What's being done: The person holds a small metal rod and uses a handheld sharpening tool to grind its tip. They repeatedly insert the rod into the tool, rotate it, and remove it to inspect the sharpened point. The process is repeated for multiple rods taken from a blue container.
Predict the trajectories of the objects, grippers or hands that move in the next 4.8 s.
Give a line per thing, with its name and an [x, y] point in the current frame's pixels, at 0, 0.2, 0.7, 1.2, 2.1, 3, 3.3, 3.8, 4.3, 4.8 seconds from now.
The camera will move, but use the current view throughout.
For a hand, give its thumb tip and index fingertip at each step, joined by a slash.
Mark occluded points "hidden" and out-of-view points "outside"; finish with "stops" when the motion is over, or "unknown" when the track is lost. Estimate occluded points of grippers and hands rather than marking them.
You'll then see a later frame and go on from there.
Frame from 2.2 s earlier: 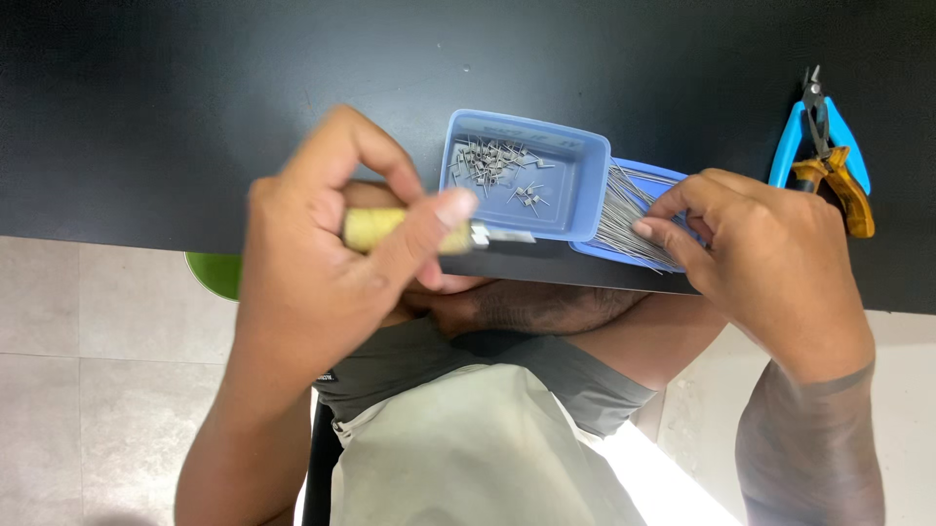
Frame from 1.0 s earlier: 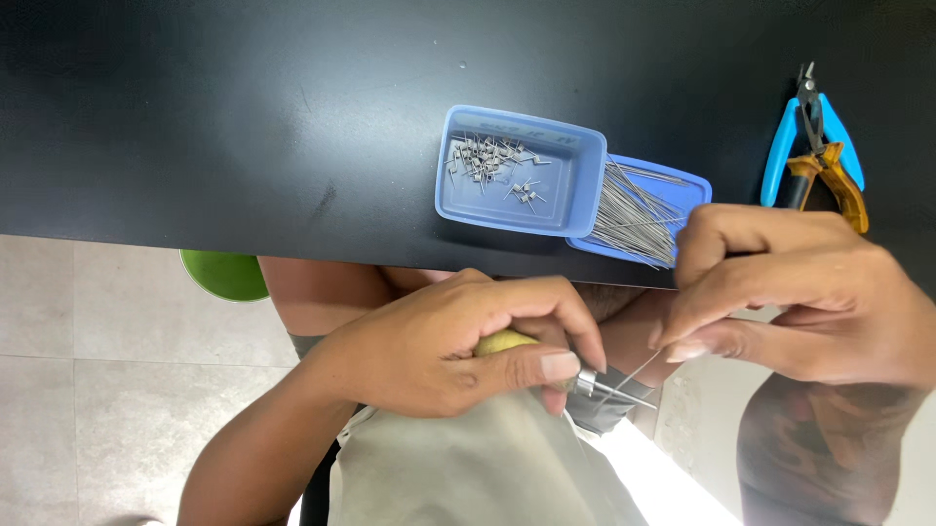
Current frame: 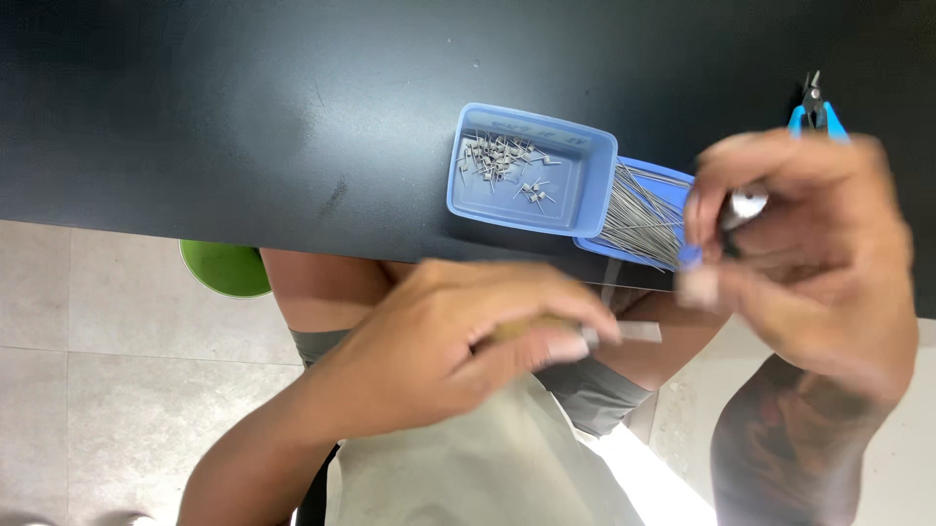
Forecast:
yellow-handled mandrel tool: [563, 333] [534, 280] [540, 281] [561, 284] [575, 280] [567, 273] [549, 267] [564, 261] [418, 171] [489, 277]
dark cylindrical twisting tool: [741, 209] [700, 271] [646, 279] [641, 276] [656, 278] [653, 272] [652, 274] [654, 276] hidden hidden
thin metal rod: [610, 281] [564, 195] [564, 228] [603, 318] hidden hidden [604, 287] hidden hidden hidden
left hand: [582, 349]/[614, 349] [541, 284]/[571, 277] [547, 293]/[576, 270] [571, 278]/[586, 267] [562, 268]/[605, 262] [551, 267]/[594, 265] [561, 260]/[607, 249] [580, 281]/[540, 235] [453, 131]/[390, 148] [514, 251]/[485, 240]
right hand: [670, 292]/[683, 203] [683, 284]/[727, 250] [627, 305]/[687, 266] [658, 290]/[664, 266] [675, 290]/[676, 266] [667, 285]/[682, 258] [656, 307]/[664, 251] [650, 288]/[642, 280] [703, 205]/[685, 195] [670, 222]/[682, 221]

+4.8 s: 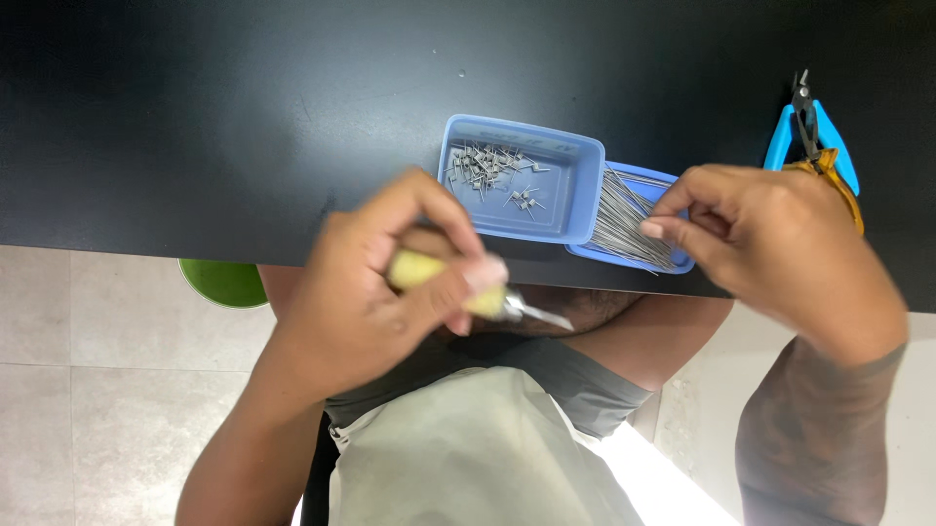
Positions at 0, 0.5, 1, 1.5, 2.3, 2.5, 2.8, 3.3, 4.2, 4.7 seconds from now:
yellow-handled mandrel tool: [471, 291] [550, 368] [545, 394] [550, 413] [511, 300] [511, 304] [517, 303] [542, 304] [523, 281] [529, 282]
dark cylindrical twisting tool: hidden hidden hidden [662, 298] [658, 294] [659, 287] [607, 295] [624, 290] [622, 281] [626, 283]
thin metal rod: hidden [644, 353] [615, 384] [613, 390] [533, 215] [535, 219] [536, 240] [548, 268] [569, 319] [576, 307]
left hand: [494, 265]/[466, 254] [561, 377]/[583, 360] [570, 404]/[581, 391] [571, 434]/[602, 430] [518, 309]/[549, 294] [517, 311]/[550, 296] [528, 318]/[556, 282] [547, 294]/[563, 287] [519, 270]/[580, 271] [535, 272]/[585, 271]
right hand: [657, 226]/[669, 224] [661, 351]/[668, 340] [627, 381]/[618, 375] [632, 383]/[616, 391] [627, 321]/[661, 253] [641, 302]/[703, 265] [596, 316]/[644, 295] [643, 309]/[637, 295] [640, 302]/[629, 288] [646, 301]/[636, 267]

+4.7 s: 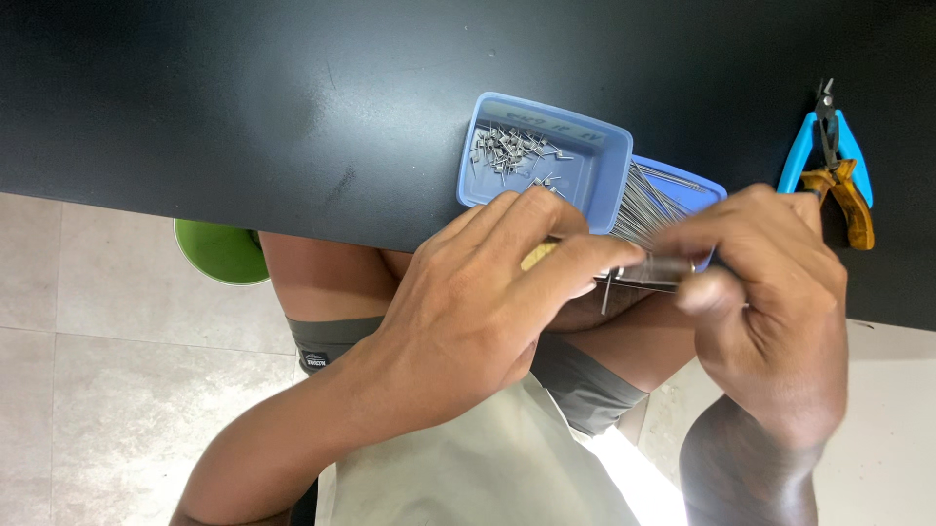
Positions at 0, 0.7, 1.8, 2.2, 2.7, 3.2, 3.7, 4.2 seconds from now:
yellow-handled mandrel tool: [563, 262] [583, 269] [471, 205] [563, 327] [574, 320] [575, 343] [569, 370] [574, 379]
dark cylindrical twisting tool: [658, 270] [658, 268] hidden hidden hidden [779, 267] hidden hidden
thin metal rod: hidden hidden hidden hidden [679, 216] [689, 314] [653, 340] [653, 338]
left hand: [569, 252]/[624, 253] [577, 257]/[616, 249] [496, 153]/[435, 174] [575, 321]/[583, 317] [574, 332]/[608, 316] [591, 343]/[615, 337] [590, 379]/[598, 373] [591, 397]/[619, 390]
right hand: [682, 287]/[665, 256] [624, 286]/[660, 244] [656, 228]/[677, 216] [658, 232]/[685, 218] [693, 224]/[708, 229] [701, 304]/[701, 311] [640, 354]/[651, 364] [640, 354]/[645, 360]

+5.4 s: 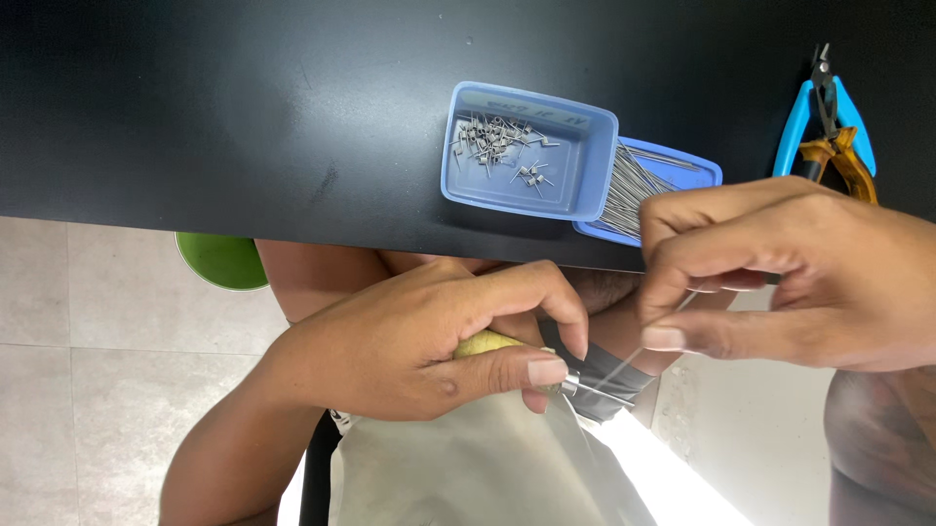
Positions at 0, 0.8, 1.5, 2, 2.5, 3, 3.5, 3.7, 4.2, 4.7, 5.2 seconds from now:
yellow-handled mandrel tool: [538, 364] [560, 395] [521, 271] [541, 273] [564, 264] [559, 261] [561, 261] [539, 249] [540, 251] [558, 244] [407, 153]
dark cylindrical twisting tool: hidden hidden [671, 260] [636, 271] [644, 258] [649, 254] [651, 255] [644, 250] [647, 254] [654, 260] hidden
thin metal rod: [645, 343] [629, 337] [550, 184] hidden hidden hidden hidden [602, 282] [596, 272] hidden hidden
left hand: [561, 369]/[573, 352] [562, 410]/[603, 406] [531, 280]/[563, 261] [550, 288]/[578, 254] [536, 249]/[573, 257] [548, 248]/[590, 241] [553, 255]/[586, 254] [548, 244]/[610, 236] [553, 242]/[610, 236] [580, 263]/[537, 217] [439, 98]/[371, 121]
right hand: [654, 336]/[660, 346] [618, 352]/[632, 367] [645, 287]/[711, 238] [650, 295]/[685, 252] [639, 282]/[685, 230] [659, 270]/[685, 238] [661, 266]/[664, 244] [666, 285]/[666, 239] [661, 298]/[651, 234] [646, 270]/[633, 268] [671, 204]/[674, 190]

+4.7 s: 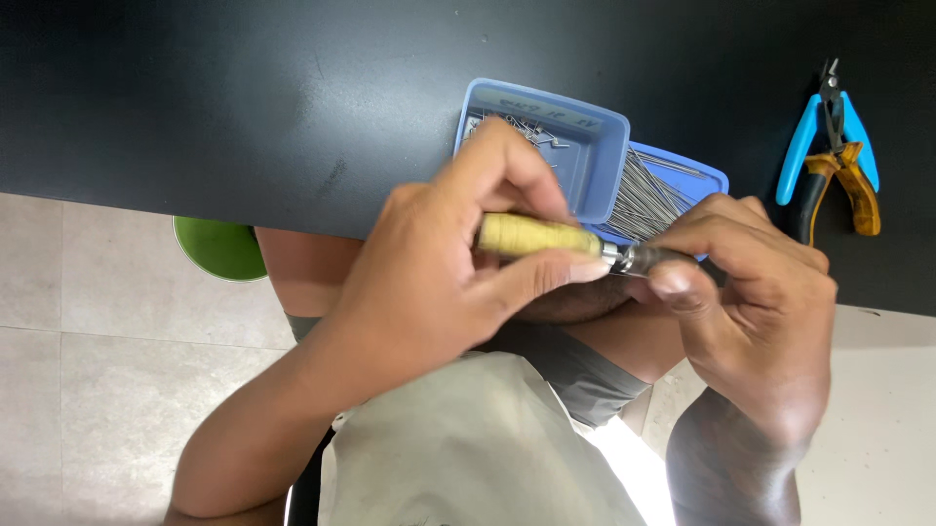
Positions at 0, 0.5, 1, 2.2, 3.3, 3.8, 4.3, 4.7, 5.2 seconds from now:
yellow-handled mandrel tool: [572, 243] [423, 145] [546, 306] [577, 387] [553, 276] [584, 276] [559, 263] stops
dark cylindrical twisting tool: [664, 263] hidden hidden hidden [656, 281] [660, 271] stops
thin metal rod: hidden hidden [677, 204] [633, 372] [580, 211] [595, 269] [609, 321] [612, 308] [615, 295]
left hand: [593, 263]/[551, 215] [458, 91]/[388, 110] [554, 300]/[566, 288] [599, 404]/[632, 405] [566, 289]/[593, 259] [599, 269]/[607, 259] [575, 243]/[628, 247] [575, 251]/[624, 251] [572, 254]/[631, 249]
right hand: [657, 273]/[641, 271] [679, 209]/[682, 195] [695, 207]/[706, 207] [642, 368]/[639, 365] [642, 314]/[708, 270] [682, 281]/[664, 271] [688, 276]/[665, 283] [693, 270]/[673, 272] [694, 287]/[665, 268]

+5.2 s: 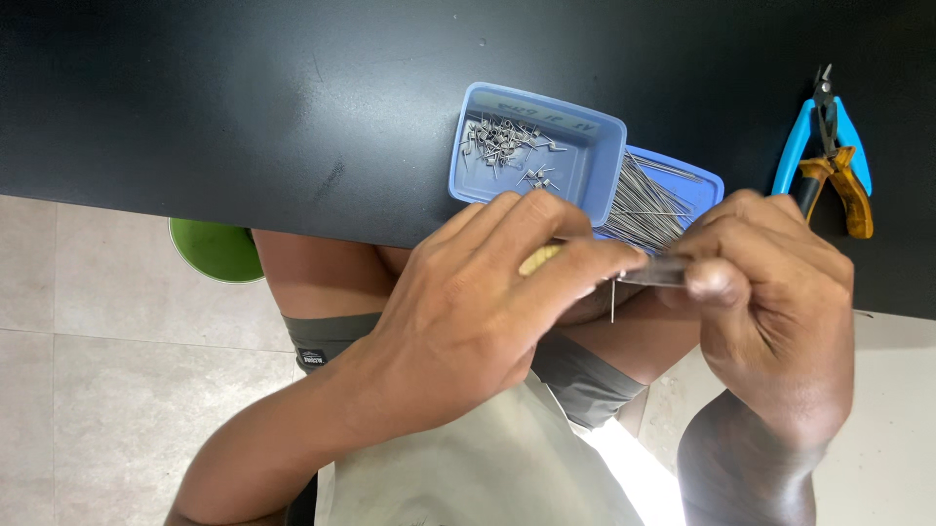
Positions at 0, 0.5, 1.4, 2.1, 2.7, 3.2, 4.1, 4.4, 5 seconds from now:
yellow-handled mandrel tool: [560, 263] [561, 262] [444, 168] [562, 332] [567, 370] [567, 382] [546, 279] [553, 279] [555, 254]
dark cylindrical twisting tool: [660, 270] [658, 269] [790, 201] hidden hidden hidden [682, 278] [638, 281] [627, 258]
thin metal rod: hidden hidden hidden [672, 207] [630, 364] [624, 373] [581, 190] [575, 211] hidden
left hand: [571, 258]/[629, 253] [559, 257]/[625, 251] [488, 134]/[429, 147] [576, 332]/[584, 323] [591, 376]/[599, 369] [587, 394]/[596, 384] [557, 288]/[584, 275] [567, 295]/[593, 261] [549, 244]/[572, 247]
right hand: [691, 290]/[662, 271] [681, 306]/[666, 254] [738, 195]/[745, 176] [683, 218]/[700, 222] [648, 357]/[642, 347] [638, 369]/[628, 360] [654, 300]/[706, 251] [626, 311]/[690, 277] [624, 278]/[650, 236]

